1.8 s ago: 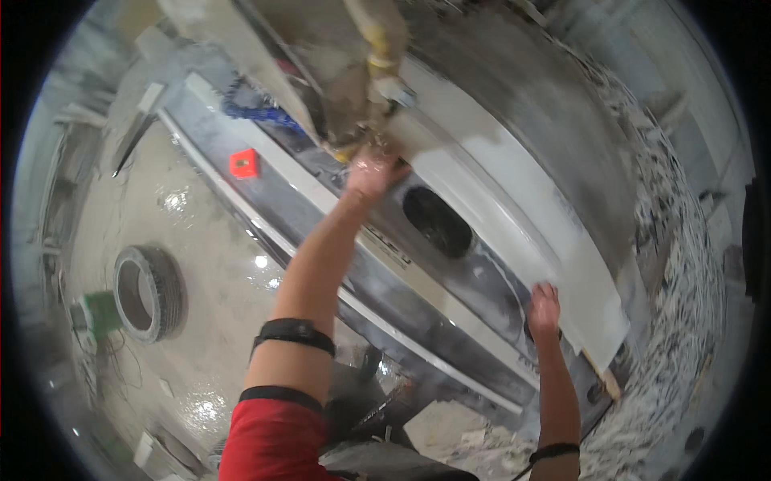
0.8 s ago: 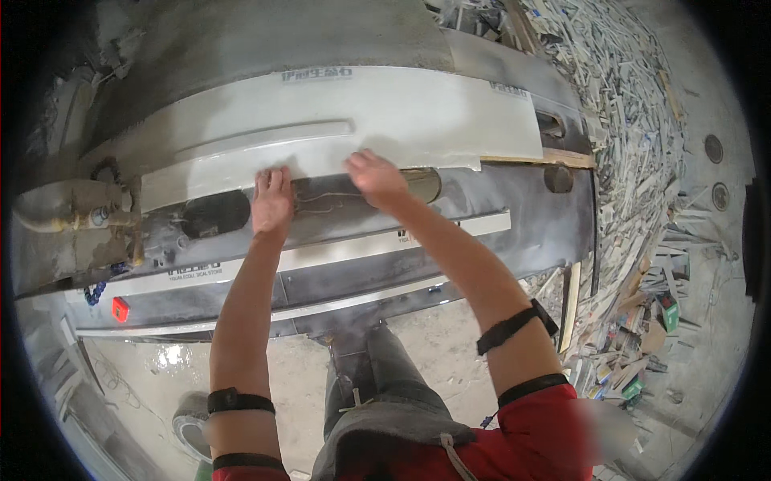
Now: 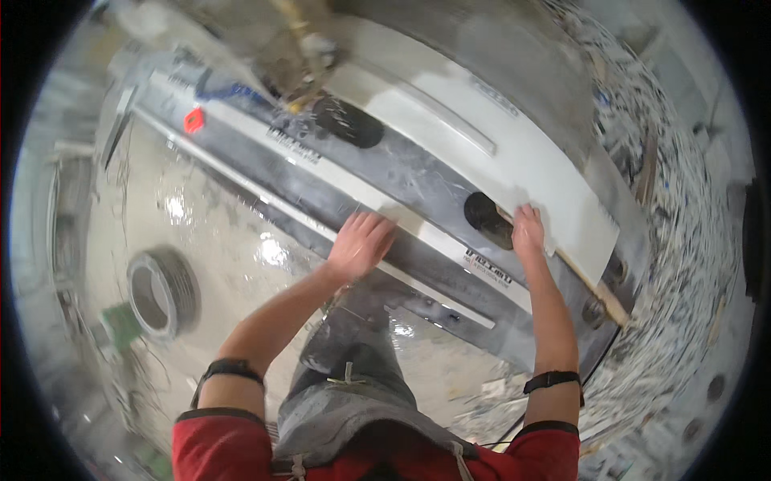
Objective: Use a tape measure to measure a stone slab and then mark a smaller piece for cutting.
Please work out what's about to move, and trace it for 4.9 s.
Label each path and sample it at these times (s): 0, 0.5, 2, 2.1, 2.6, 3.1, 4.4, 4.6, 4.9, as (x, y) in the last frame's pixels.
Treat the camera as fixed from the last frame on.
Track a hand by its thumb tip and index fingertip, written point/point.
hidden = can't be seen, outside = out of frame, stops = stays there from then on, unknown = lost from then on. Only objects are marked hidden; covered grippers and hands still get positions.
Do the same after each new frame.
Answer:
large white stone slab: (482, 138) (468, 117) (454, 106) (454, 106) (460, 112) (465, 120) (476, 131) stops
grey sliding saw table with handle: (392, 198) (398, 198) (369, 183) (365, 180) (356, 175) (348, 171) (321, 167) (319, 166) (313, 163)
left hand: (385, 240)/(388, 219) (315, 341)/(306, 339) (295, 335)/(287, 333) (292, 333)/(284, 332) (281, 327)/(274, 327) (272, 323)/(267, 323) (250, 307)/(246, 308) (246, 305)/(243, 306) (238, 299)/(234, 301)
right hand: (519, 222)/(516, 210) (519, 208)/(521, 207) (506, 196)/(506, 194) (505, 194)/(505, 192) (498, 187)/(497, 185) (489, 183)/(490, 182) (465, 165)/(465, 161) (462, 164)/(462, 160) (453, 159)/(455, 157)

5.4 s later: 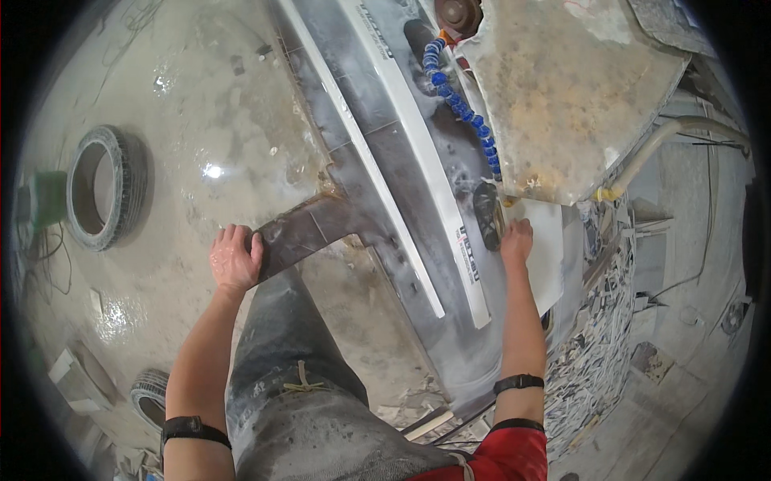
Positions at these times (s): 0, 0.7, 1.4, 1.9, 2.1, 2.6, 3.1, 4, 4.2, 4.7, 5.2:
large white stone slab: (542, 240) (541, 247) (549, 260) (544, 271) (544, 278) (542, 294) (536, 309) hidden hidden hidden hidden
grey sliding saw table with handle: (416, 150) (394, 127) (403, 137) (396, 140) (398, 138) (389, 131) (390, 129) (392, 127) (390, 126) (394, 122) (394, 117)
left hand: (257, 236)/(249, 235) (241, 218)/(234, 218) (235, 206)/(227, 207) (237, 204)/(229, 206) (237, 204)/(228, 206) (235, 203)/(224, 204) (231, 205)/(221, 209) (226, 200)/(214, 202) (225, 198)/(213, 201) stops
right hand: (509, 225)/(510, 221) (502, 216)/(508, 210) (504, 259)/(508, 250) (511, 252)/(515, 246) (511, 252)/(515, 246) (512, 255)/(519, 245) (507, 256)/(517, 246) (489, 251)/(502, 252) (491, 250)/(503, 252) (493, 253)/(507, 251) (485, 249)/(509, 244)

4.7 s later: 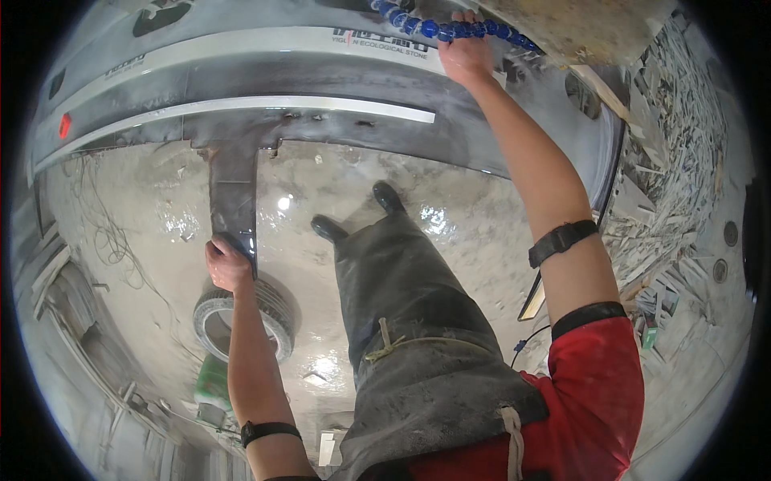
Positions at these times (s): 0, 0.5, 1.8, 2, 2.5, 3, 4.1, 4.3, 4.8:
grey sliding saw table with handle: (247, 60) (242, 58) (238, 55) (229, 62) (237, 30) (248, 42) (225, 49) (228, 49) (295, 65)
left hand: (214, 234)/(220, 244) (211, 235)/(216, 244) (204, 243)/(211, 250) (215, 241)/(221, 249) (214, 222)/(217, 229) (210, 230)/(206, 232) (187, 230)/(188, 231) (196, 231)/(195, 232) (269, 264)/(268, 268)
right hand: (442, 31)/(456, 17) (438, 36)/(452, 11) (415, 28)/(435, 18) (418, 42)/(434, 28) (440, 31)/(458, 13) (419, 44)/(435, 23) (463, 70)/(472, 42) (476, 74)/(484, 47) (507, 54)/(513, 36)

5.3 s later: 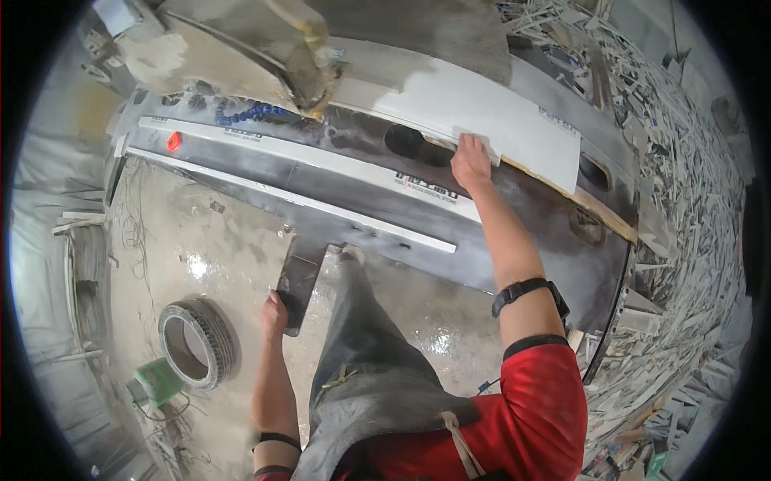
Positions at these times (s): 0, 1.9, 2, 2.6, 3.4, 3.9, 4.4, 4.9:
large white stone slab: (440, 102) (426, 126) (427, 127) (442, 155) stops
long thin white stone strip: hidden (435, 152) (435, 152) (387, 116) (420, 128) (426, 130) (449, 148) (404, 220)
grey sliding saw table with handle: (343, 162) (410, 216) stops
left hand: (273, 291)/(277, 297) (458, 173)/(458, 156) (460, 174)/(460, 157) (364, 111)/(364, 88) (347, 142)/(355, 131) (355, 146)/(355, 136) (346, 144)/(349, 136) (345, 234)/(348, 222)
right hand: (457, 154)/(461, 142) (545, 206)/(543, 193) (546, 206)/(544, 194) (625, 163)/(630, 150) (498, 181)/(497, 170) (494, 185)/(496, 179) (494, 187)/(495, 179) (503, 276)/(508, 261)

